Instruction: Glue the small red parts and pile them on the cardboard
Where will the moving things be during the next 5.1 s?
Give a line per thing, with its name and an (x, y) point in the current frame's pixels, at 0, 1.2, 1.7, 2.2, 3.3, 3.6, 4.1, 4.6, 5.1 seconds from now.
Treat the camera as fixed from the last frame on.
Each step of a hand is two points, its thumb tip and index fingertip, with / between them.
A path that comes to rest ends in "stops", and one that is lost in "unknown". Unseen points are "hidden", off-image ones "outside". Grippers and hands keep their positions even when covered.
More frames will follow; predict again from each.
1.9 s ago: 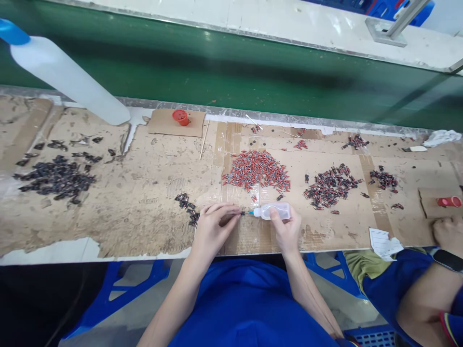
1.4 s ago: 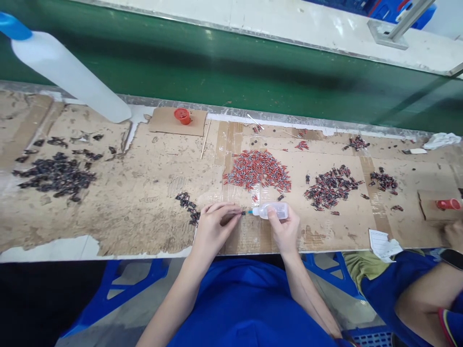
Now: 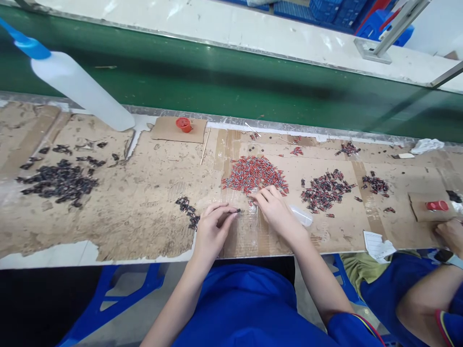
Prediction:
small glue bottle with teal nozzle: (300, 217) (300, 217) (300, 217) (300, 217) (277, 217) stops
small black plastic part: (238, 210) (249, 213) (262, 217) hidden hidden hidden hidden hidden hidden
small red part: (249, 196) (252, 207) (262, 215) hidden hidden hidden hidden hidden hidden
small black plastic part: hidden hidden (215, 229) (215, 229) (244, 222) stops
left hand: (234, 213)/(237, 211) (249, 219)/(251, 214) (259, 223)/(263, 217) (213, 227)/(218, 224) (239, 223)/(243, 222) stops
right hand: (255, 202)/(248, 197) (251, 215)/(248, 211) (263, 217)/(259, 210) (309, 206)/(315, 194) (272, 214)/(272, 221) stops

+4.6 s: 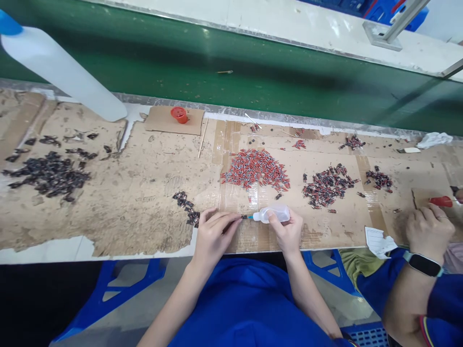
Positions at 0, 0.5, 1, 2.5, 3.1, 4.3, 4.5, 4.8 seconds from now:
small glue bottle with teal nozzle: (273, 215) (275, 214) (289, 207) (290, 208) (290, 208) (297, 213) (300, 212) (277, 208)
small black plastic part: (245, 217) (244, 217) (244, 217) (246, 214) (266, 216) hidden hidden hidden
small red part: hidden hidden hidden (248, 210) (266, 214) hidden hidden hidden
small black plastic part: hidden hidden hidden hidden hidden (211, 203) (215, 206) (222, 209)
left hand: (238, 218)/(241, 219) (238, 218)/(241, 219) (238, 217)/(243, 216) (242, 217)/(245, 214) (260, 222)/(260, 206) (209, 201)/(214, 205) (224, 205)/(228, 208) (219, 208)/(223, 207)
right hand: (268, 211)/(268, 216) (270, 210)/(270, 214) (283, 205)/(290, 195) (247, 215)/(250, 218) (270, 215)/(267, 211) (289, 215)/(292, 202) (293, 212)/(288, 202) (273, 206)/(269, 206)

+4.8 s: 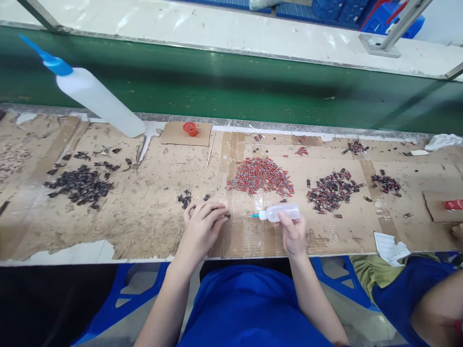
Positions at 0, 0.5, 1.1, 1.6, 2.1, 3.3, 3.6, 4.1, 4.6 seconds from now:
small glue bottle with teal nozzle: (281, 213) (276, 212) (270, 213) (271, 213) (272, 211) (300, 212) stops
small black plastic part: (228, 215) (243, 217) (244, 217) (244, 216) (244, 217) (236, 211) (235, 211) (238, 210) (229, 205)
left hand: (225, 214)/(229, 212) (241, 217)/(243, 214) (239, 217)/(242, 214) (239, 215)/(241, 216) (239, 216)/(241, 217) (231, 215)/(236, 211) (231, 214)/(235, 212) (235, 215)/(239, 210) (227, 209)/(229, 206)
right hand: (277, 210)/(273, 211) (271, 211)/(270, 214) (263, 211)/(263, 214) (264, 211)/(264, 214) (267, 209)/(266, 214) (250, 196)/(248, 198) (248, 197)/(243, 197) (241, 206)/(242, 208) (249, 212)/(245, 210)

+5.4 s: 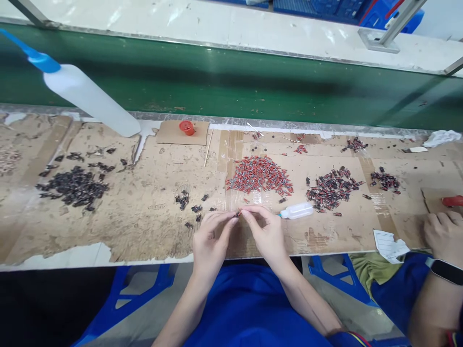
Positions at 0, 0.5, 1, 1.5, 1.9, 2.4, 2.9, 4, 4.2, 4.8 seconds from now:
small glue bottle with teal nozzle: (298, 210) (298, 210) (298, 210) (298, 210) (298, 210) (298, 210) (298, 210) (277, 210) (272, 211) (271, 210)
small black plastic part: (237, 215) (239, 216) (240, 216) (241, 216) (242, 219) (260, 212) hidden hidden hidden hidden
small red part: (239, 210) (239, 214) (241, 214) (241, 215) (242, 217) (260, 211) hidden hidden hidden hidden
left hand: (234, 219)/(237, 215) (237, 220)/(239, 216) (237, 220)/(241, 215) (238, 220)/(239, 215) (240, 221)/(242, 217) (257, 218)/(260, 212) (212, 212)/(224, 207) (238, 216)/(243, 211) stops
right hand: (243, 211)/(238, 211) (243, 214)/(235, 212) (243, 216)/(234, 212) (245, 219)/(234, 215) (245, 219)/(239, 213) (264, 216)/(259, 205) (303, 212)/(303, 198) (272, 207)/(271, 212) (267, 208)/(266, 213) (268, 206)/(265, 211)

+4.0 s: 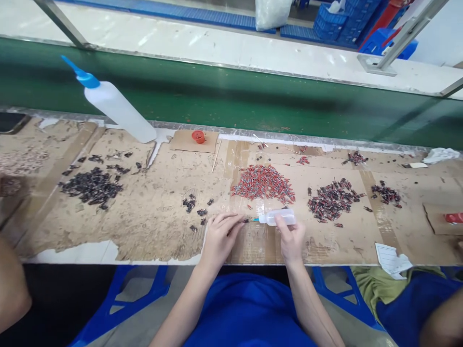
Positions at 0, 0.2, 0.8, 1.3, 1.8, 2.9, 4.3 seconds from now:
small glue bottle with teal nozzle: (279, 218) (273, 218) (272, 217) (270, 217) (288, 212) (295, 217) (295, 217)
left hand: (241, 222)/(245, 217) (241, 222)/(245, 218) (241, 222)/(244, 220) (241, 221)/(244, 220) (240, 221)/(244, 220) (237, 219)/(243, 216) (218, 201)/(217, 195)
right hand: (274, 214)/(273, 219) (269, 215)/(268, 220) (270, 213)/(267, 218) (268, 213)/(266, 220) (287, 212)/(302, 202) (244, 216)/(240, 213) (327, 208)/(327, 208)

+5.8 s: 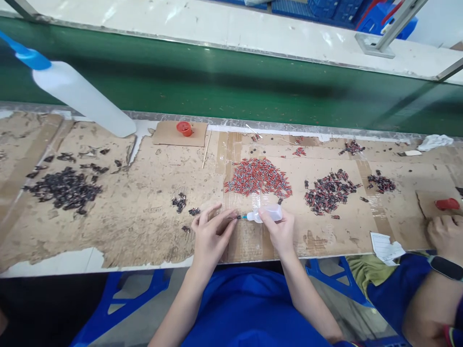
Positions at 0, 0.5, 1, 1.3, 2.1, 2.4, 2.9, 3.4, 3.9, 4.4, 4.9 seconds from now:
small glue bottle with teal nozzle: (266, 214) (266, 213) (263, 213) (273, 215) (293, 210) (293, 210) (293, 210) (293, 210) (293, 210) (293, 210) (283, 211)
small black plastic part: (239, 217) (239, 216) (239, 217) (237, 216) (233, 216) (237, 215) (244, 217) (245, 219) (254, 223) hidden hidden
small red part: hidden hidden hidden hidden hidden (250, 204) (247, 214) (246, 217) (254, 221) hidden hidden
left hand: (234, 220)/(235, 211) (234, 219)/(236, 215) (233, 218)/(236, 215) (233, 218)/(236, 214) (229, 220)/(230, 216) (234, 218)/(236, 214) (241, 222)/(244, 216) (242, 223)/(245, 219) (253, 225)/(254, 222) (221, 209)/(224, 200) (221, 213)/(227, 214)
right hand: (259, 209)/(260, 217) (260, 209)/(260, 214) (259, 209)/(258, 214) (269, 209)/(270, 211) (257, 192)/(251, 193) (252, 203)/(246, 205) (251, 214)/(245, 215) (250, 218)/(244, 220) (260, 224)/(253, 221) (327, 207)/(326, 204) (274, 202)/(284, 194)

